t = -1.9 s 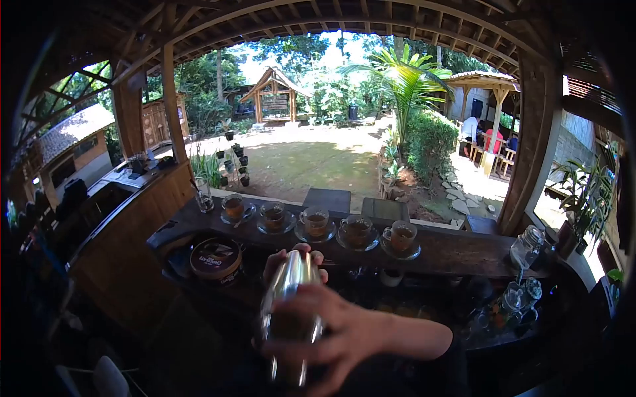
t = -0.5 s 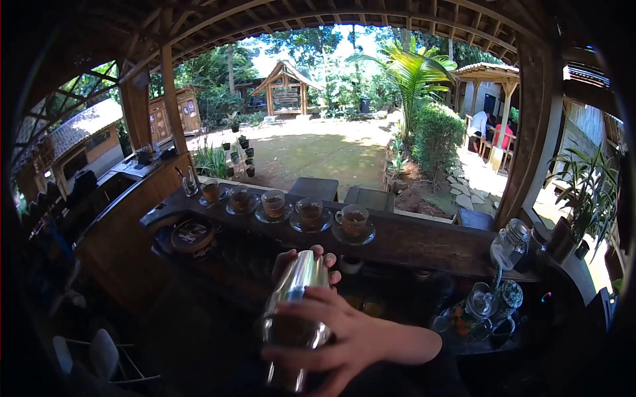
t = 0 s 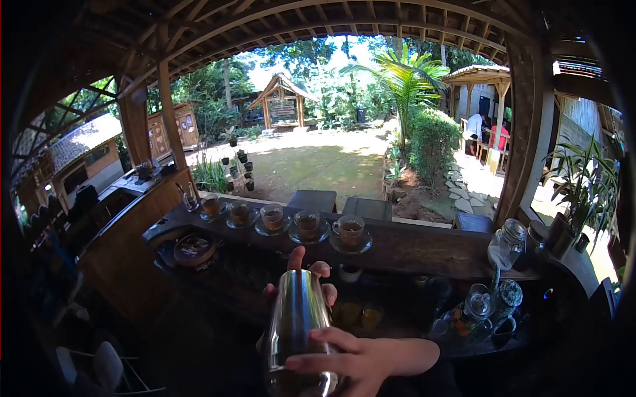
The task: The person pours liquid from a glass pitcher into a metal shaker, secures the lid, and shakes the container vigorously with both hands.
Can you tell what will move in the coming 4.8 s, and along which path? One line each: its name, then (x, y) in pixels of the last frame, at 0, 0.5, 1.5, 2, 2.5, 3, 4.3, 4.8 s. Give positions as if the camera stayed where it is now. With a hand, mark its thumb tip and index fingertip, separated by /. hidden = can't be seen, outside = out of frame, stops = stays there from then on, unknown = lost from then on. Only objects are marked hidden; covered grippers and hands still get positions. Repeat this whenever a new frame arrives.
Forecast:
stainless steel cocktail shaker: (300, 335) (231, 318) (206, 274) (236, 289) (291, 292) (307, 280) (200, 269) (231, 246)
left hand: (268, 276)/(306, 249) (226, 262)/(250, 253) (214, 235)/(226, 234) (243, 246)/(260, 245) (295, 263)/(314, 263) (289, 277)/(309, 270) (209, 247)/(217, 243) (229, 255)/(246, 250)
right hand: outside/(300, 396) (233, 370)/(202, 370) (198, 311)/(180, 295) (231, 325)/(214, 326) (292, 325)/(282, 322) (299, 324)/(303, 288) (187, 292)/(175, 277) (212, 275)/(204, 238)

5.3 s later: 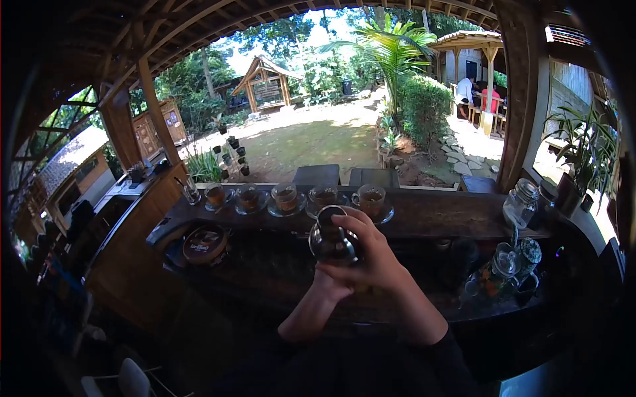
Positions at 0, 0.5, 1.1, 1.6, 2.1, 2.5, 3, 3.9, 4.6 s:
stainless steel cocktail shaker: (335, 238) (374, 274) (330, 326) (236, 302) (233, 282) (230, 291) (292, 288) (393, 295) (326, 270)
left hand: (323, 240)/(346, 239) (363, 259)/(379, 254) (312, 258)/(337, 255) (229, 237)/(253, 239) (232, 239)/(253, 238) (227, 233)/(251, 235) (271, 230)/(297, 231) (354, 242)/(382, 239) (295, 253)/(317, 246)
right hand: (322, 279)/(321, 238) (373, 308)/(377, 291) (352, 378)/(335, 395) (257, 378)/(228, 363) (234, 317)/(208, 314) (242, 363)/(214, 344) (309, 345)/(291, 348) (411, 338)/(413, 342) (325, 313)/(344, 283)

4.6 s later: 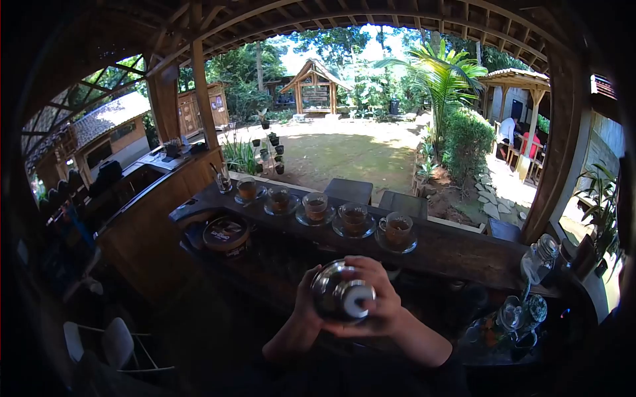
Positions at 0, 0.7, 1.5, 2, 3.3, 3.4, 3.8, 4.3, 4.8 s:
stainless steel cocktail shaker: (341, 291) (367, 328) (502, 377) (540, 352) (394, 279) (385, 287) (376, 287) (429, 290) (464, 288)
left hand: (315, 266)/(338, 264) (321, 285)/(362, 254) (492, 293)/(525, 273) (525, 276)/(541, 262) (380, 232)/(409, 224) (373, 229)/(405, 220) (369, 240)/(404, 232) (416, 239)/(443, 237) (449, 223)/(475, 218)
right hand: (330, 330)/(357, 310) (380, 371)/(427, 324) unknown

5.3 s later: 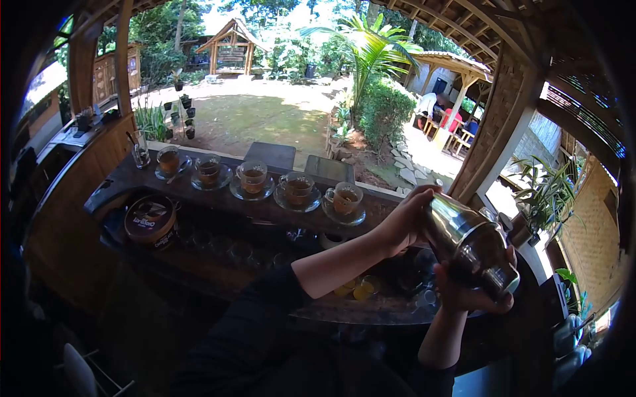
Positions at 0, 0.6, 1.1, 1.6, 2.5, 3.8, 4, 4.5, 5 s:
stainless steel cocktail shaker: (467, 242) (478, 338) (474, 379) (470, 351) (470, 319) (464, 356) (477, 285) (495, 327) (365, 295)
left hand: (436, 192)/(448, 192) (448, 234)/(469, 213) (461, 276)/(492, 242) (451, 252)/(468, 230) (437, 215)/(452, 204) (450, 253)/(464, 232) (428, 229)/(440, 232) (461, 254)/(475, 226) (341, 213)/(377, 213)
right hand: (441, 269)/(521, 288) (450, 384)/(527, 340) outside/(542, 372) (424, 368)/(525, 344) (422, 321)/(506, 372) (401, 374)/(501, 391) (454, 337)/(532, 337) (454, 333)/(535, 354) (327, 343)/(365, 380)

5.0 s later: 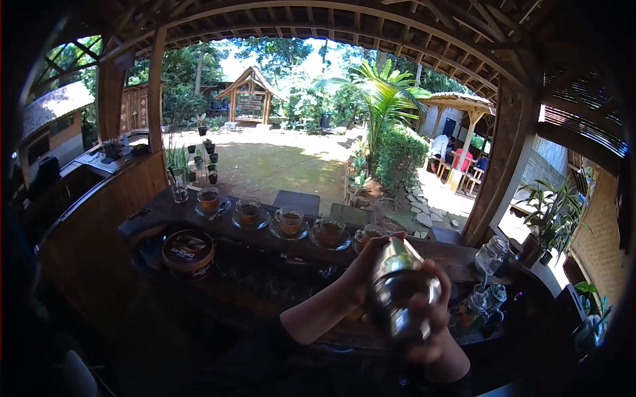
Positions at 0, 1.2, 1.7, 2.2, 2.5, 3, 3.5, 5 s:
stainless steel cocktail shaker: (402, 290) (278, 273) (282, 275) (275, 274) (268, 307) (286, 293) (301, 277) (304, 293)
left hand: (379, 238)/(404, 237) (271, 252)/(294, 242) (267, 252)/(292, 243) (261, 262)/(290, 248) (263, 255)/(287, 235) (292, 254)/(310, 231) (293, 259)/(322, 238) (292, 237)/(320, 225)
right hand: (377, 326)/(413, 331) (286, 306)/(279, 295) (285, 308)/(278, 294) (284, 311)/(264, 300) (283, 356)/(254, 373) (293, 343)/(263, 356) (306, 357)/(278, 358) (298, 361)/(270, 356)

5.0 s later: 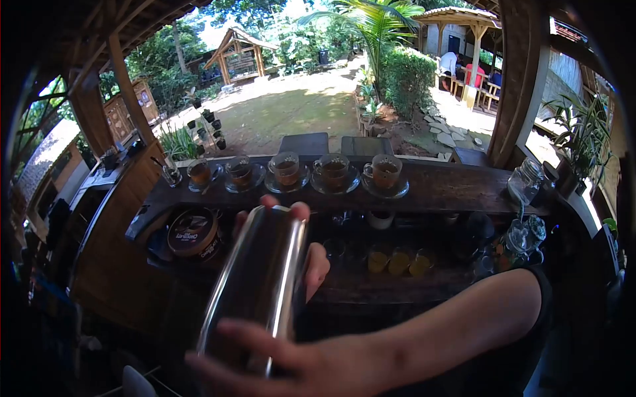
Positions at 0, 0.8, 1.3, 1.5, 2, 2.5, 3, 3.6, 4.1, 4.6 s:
stainless steel cocktail shaker: (255, 296) (268, 310) (254, 311) (271, 221) (292, 203) (292, 214) (374, 216) (432, 321) (446, 337) (400, 328)
left hand: (241, 210)/(268, 185) (270, 224)/(306, 201) (257, 239)/(296, 199) (280, 215)/(308, 197) (286, 214)/(308, 204) (278, 222)/(300, 211) (351, 199)/(376, 189) (372, 234)/(413, 204) (383, 246)/(430, 220) (343, 235)/(394, 212)
right hand: (263, 382)/(219, 385) outside/(199, 387) outside (280, 271)/(247, 233) (280, 272)/(255, 227) (281, 280)/(261, 233) (375, 273)/(391, 242) (450, 371)/outside (463, 392)/outside (416, 385)/outside

